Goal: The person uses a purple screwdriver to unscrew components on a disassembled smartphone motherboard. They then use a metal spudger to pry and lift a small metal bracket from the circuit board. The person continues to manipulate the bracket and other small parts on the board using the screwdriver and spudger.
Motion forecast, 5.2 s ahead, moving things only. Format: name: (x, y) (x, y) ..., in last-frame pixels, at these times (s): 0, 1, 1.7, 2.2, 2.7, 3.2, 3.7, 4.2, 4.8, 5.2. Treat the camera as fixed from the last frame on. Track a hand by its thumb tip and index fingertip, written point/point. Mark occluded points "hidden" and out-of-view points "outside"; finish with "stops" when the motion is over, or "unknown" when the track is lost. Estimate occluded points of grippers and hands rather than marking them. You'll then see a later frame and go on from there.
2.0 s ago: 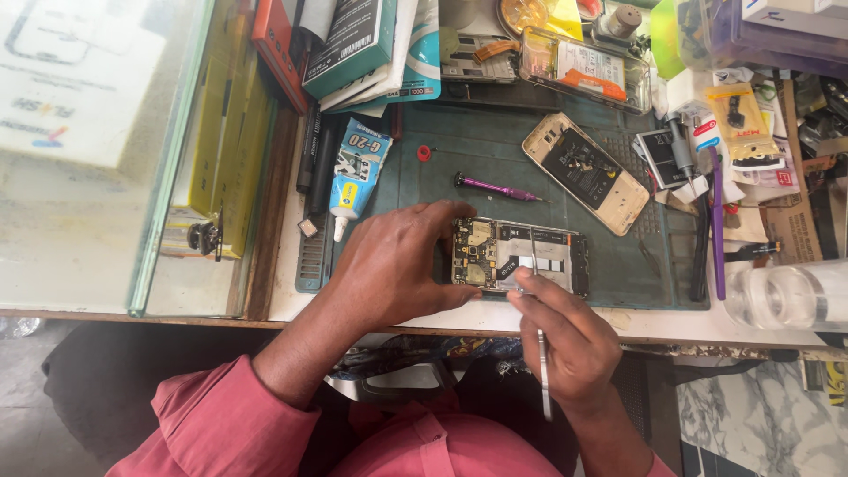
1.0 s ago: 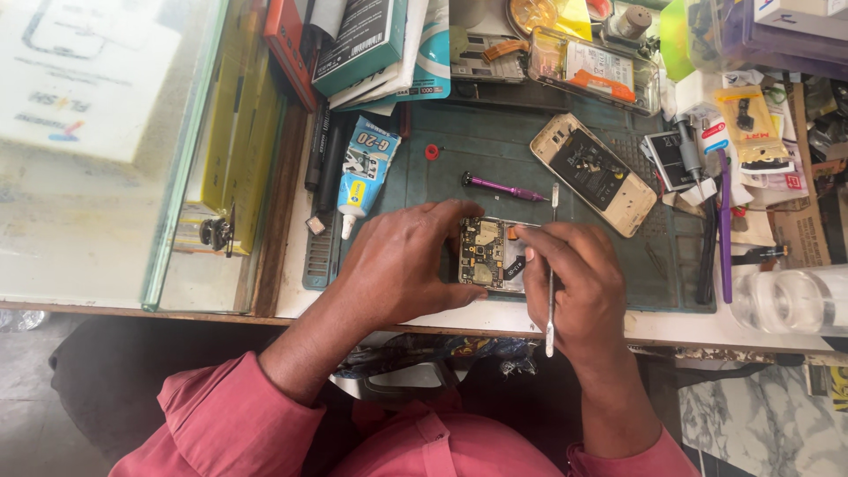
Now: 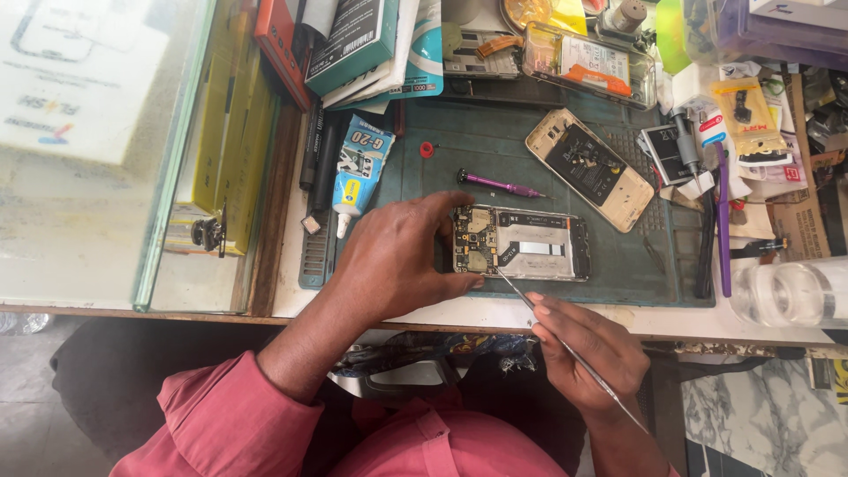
metal spudger: (574, 354) (545, 354) (554, 346) (607, 340) (660, 293) (567, 256) (597, 241) (589, 245) (557, 268) (601, 268)
right hand: (535, 321)/(541, 304) (510, 321)/(526, 320) (524, 314)/(541, 313) (572, 319)/(573, 292) (635, 266)/(639, 240) (520, 244)/(528, 218) (534, 216)/(555, 210) (553, 224)/(558, 218) (506, 266)/(527, 255) (551, 249)/(574, 253)

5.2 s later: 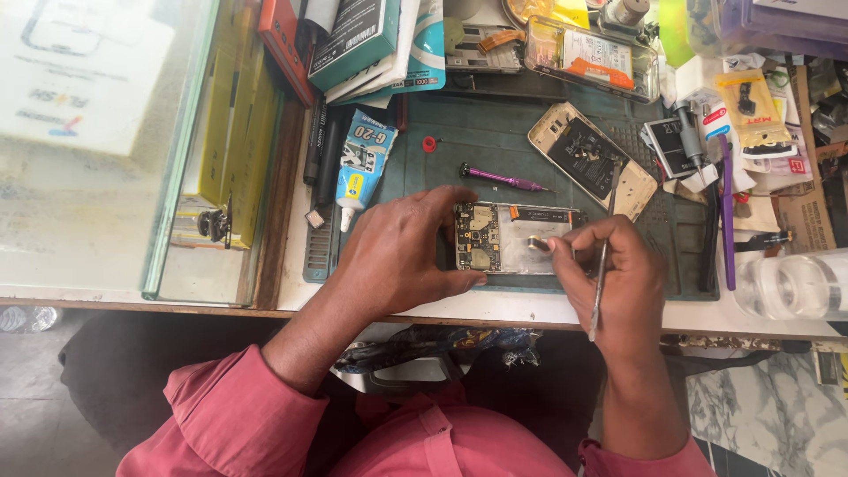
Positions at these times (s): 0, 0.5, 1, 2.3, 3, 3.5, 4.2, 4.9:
metal spudger: (603, 260) (579, 256) (561, 266) (629, 309) (558, 297) (537, 296) stops
right hand: (552, 242)/(575, 246) (549, 248)/(555, 246) (544, 258)/(533, 254) (584, 283)/(582, 267) (517, 258)/(520, 252) (505, 268)/(501, 252) (503, 271)/(499, 254) (499, 265)/(497, 248)

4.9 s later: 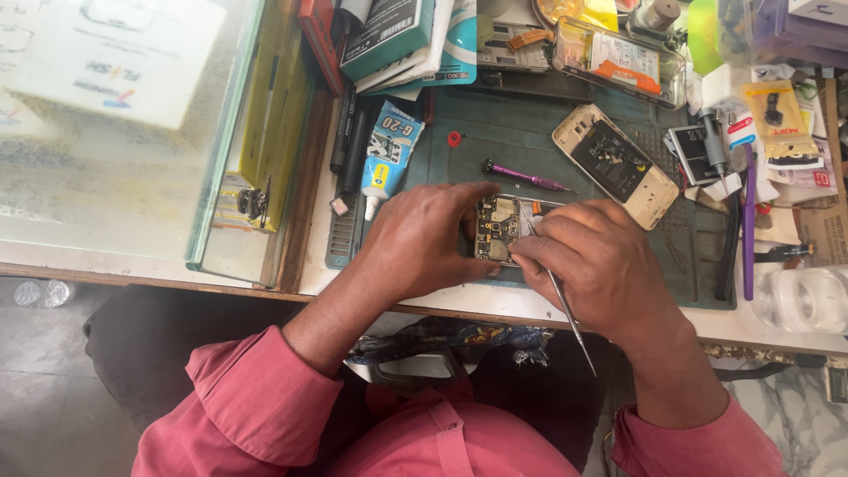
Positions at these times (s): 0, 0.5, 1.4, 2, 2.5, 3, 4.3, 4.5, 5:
metal spudger: (558, 289) (560, 279) (544, 277) (553, 277) (647, 304) (734, 255) (704, 248) stops
right hand: (522, 262)/(522, 245) (520, 272)/(536, 252) (511, 267)/(521, 250) (511, 272)/(522, 247) (599, 286)/(588, 261) (707, 252)/(715, 262) (798, 281)/(807, 267) (745, 283)/(764, 266) (704, 287)/(707, 281)

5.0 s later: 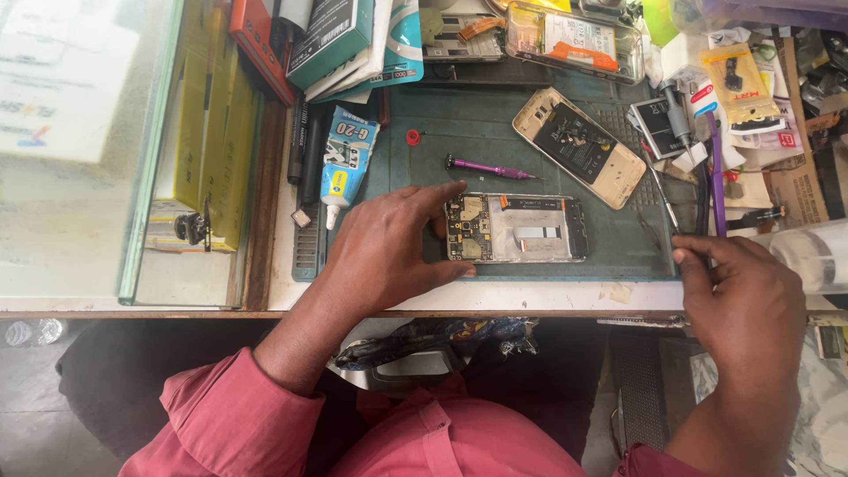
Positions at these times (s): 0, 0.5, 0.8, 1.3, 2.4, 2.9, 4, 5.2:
metal tweezers: (649, 231) (649, 231) (657, 237) (555, 280) (514, 262) (513, 263) stops
right hand: (681, 254)/(684, 247) (650, 238)/(660, 229) (661, 236)/(670, 231) (560, 284)/(551, 244) (534, 265)/(529, 254) (530, 263)/(524, 257) (527, 265)/(513, 257) (525, 265)/(509, 258)

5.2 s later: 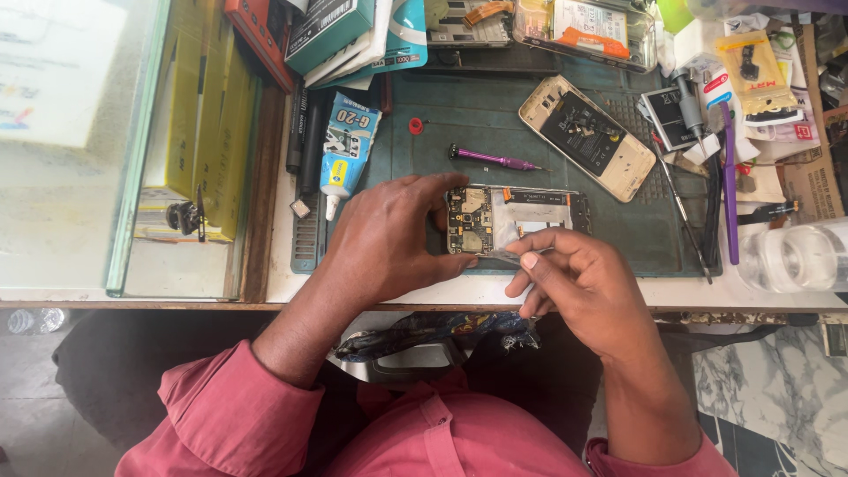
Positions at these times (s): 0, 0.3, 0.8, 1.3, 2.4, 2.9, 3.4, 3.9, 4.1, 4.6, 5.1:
metal tweezers: (510, 257) (509, 258) (511, 260) (513, 256) (569, 259) (546, 258) (561, 258) (564, 242) (596, 230) (646, 238) (629, 238)
left hand: (464, 258)/(462, 177) (465, 261)/(462, 179) (466, 261)/(461, 179) (465, 261)/(461, 180) (466, 265)/(468, 177) (471, 242)/(463, 169) (468, 246)/(462, 160) (468, 251)/(466, 173) stops
right hand: (529, 259)/(512, 251) (528, 261)/(512, 252) (530, 263)/(516, 255) (530, 259)/(515, 251) (598, 265)/(589, 251) (569, 264)/(574, 252) (587, 261)/(592, 247) (596, 252)/(603, 240) (616, 238)/(621, 225) (632, 242)/(637, 217) (660, 380)/(671, 355)

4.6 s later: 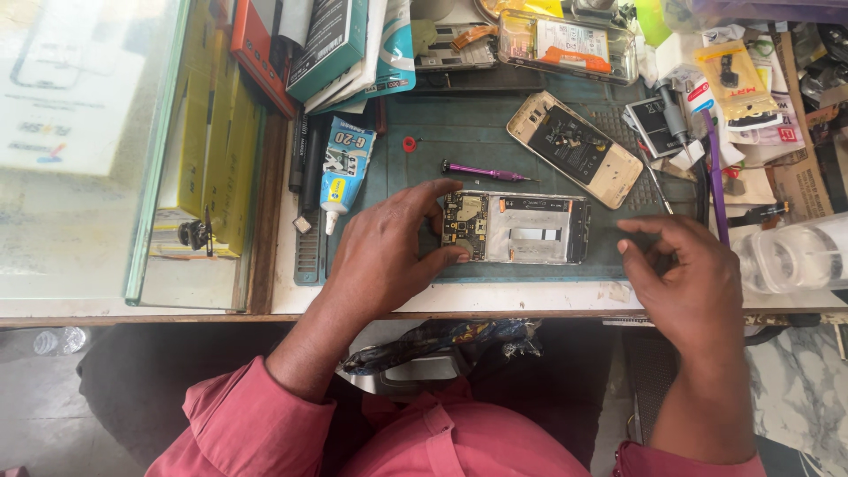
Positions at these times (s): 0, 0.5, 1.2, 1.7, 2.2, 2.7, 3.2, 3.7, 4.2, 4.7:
purple screwdriver: (486, 172) (486, 172) (486, 172) (486, 172) (486, 172) (486, 172) (498, 123) (519, 146) stops
left hand: (461, 258)/(457, 184) (462, 255)/(457, 182) (463, 258)/(448, 149) (453, 264)/(427, 137) (455, 262)/(442, 157) (464, 257)/(441, 170) (448, 223)/(438, 180) (462, 242)/(447, 185) stops
right hand: (623, 244)/(625, 220) (649, 375)/(657, 350) (675, 277)/(692, 272) (677, 231)/(694, 225) (696, 219)/(699, 213) (563, 186)/(562, 164) (498, 148)/(489, 113) (511, 173)/(512, 100) (503, 174)/(501, 102) (502, 171)/(501, 104)

